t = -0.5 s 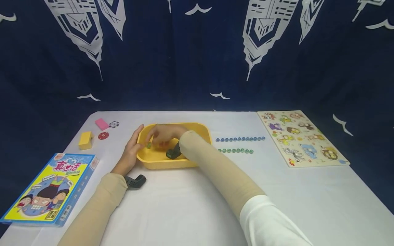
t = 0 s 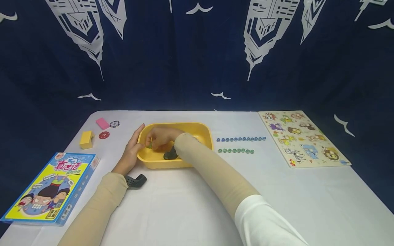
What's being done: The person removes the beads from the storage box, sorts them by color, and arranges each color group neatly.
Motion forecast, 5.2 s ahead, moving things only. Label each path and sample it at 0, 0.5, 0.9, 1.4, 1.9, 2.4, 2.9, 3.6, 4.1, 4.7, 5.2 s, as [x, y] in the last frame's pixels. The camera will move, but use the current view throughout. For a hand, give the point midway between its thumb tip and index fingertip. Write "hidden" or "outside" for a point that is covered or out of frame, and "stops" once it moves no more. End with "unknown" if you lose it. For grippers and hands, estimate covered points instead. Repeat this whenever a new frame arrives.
green glass bead: [150, 146] [152, 140] [166, 126] [204, 127] [236, 138] [257, 147] [257, 151] stops
green glass bead: [151, 143] [151, 143] [151, 143] [151, 143] [151, 143] [151, 143] [151, 143] [151, 143] [151, 143] [155, 142] [160, 142]
right hand: [156, 147] [156, 140] [171, 128] [208, 127] [241, 139] [261, 147] [260, 143] [195, 128] [163, 138] [155, 144] [165, 141]

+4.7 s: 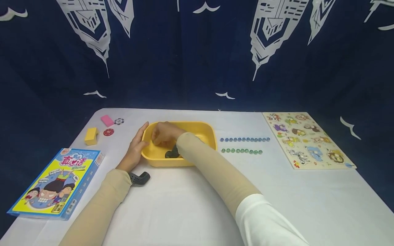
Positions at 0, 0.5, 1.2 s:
green glass bead: [160, 141] [164, 140] [238, 129]
right hand: [159, 143] [169, 140] [243, 131]

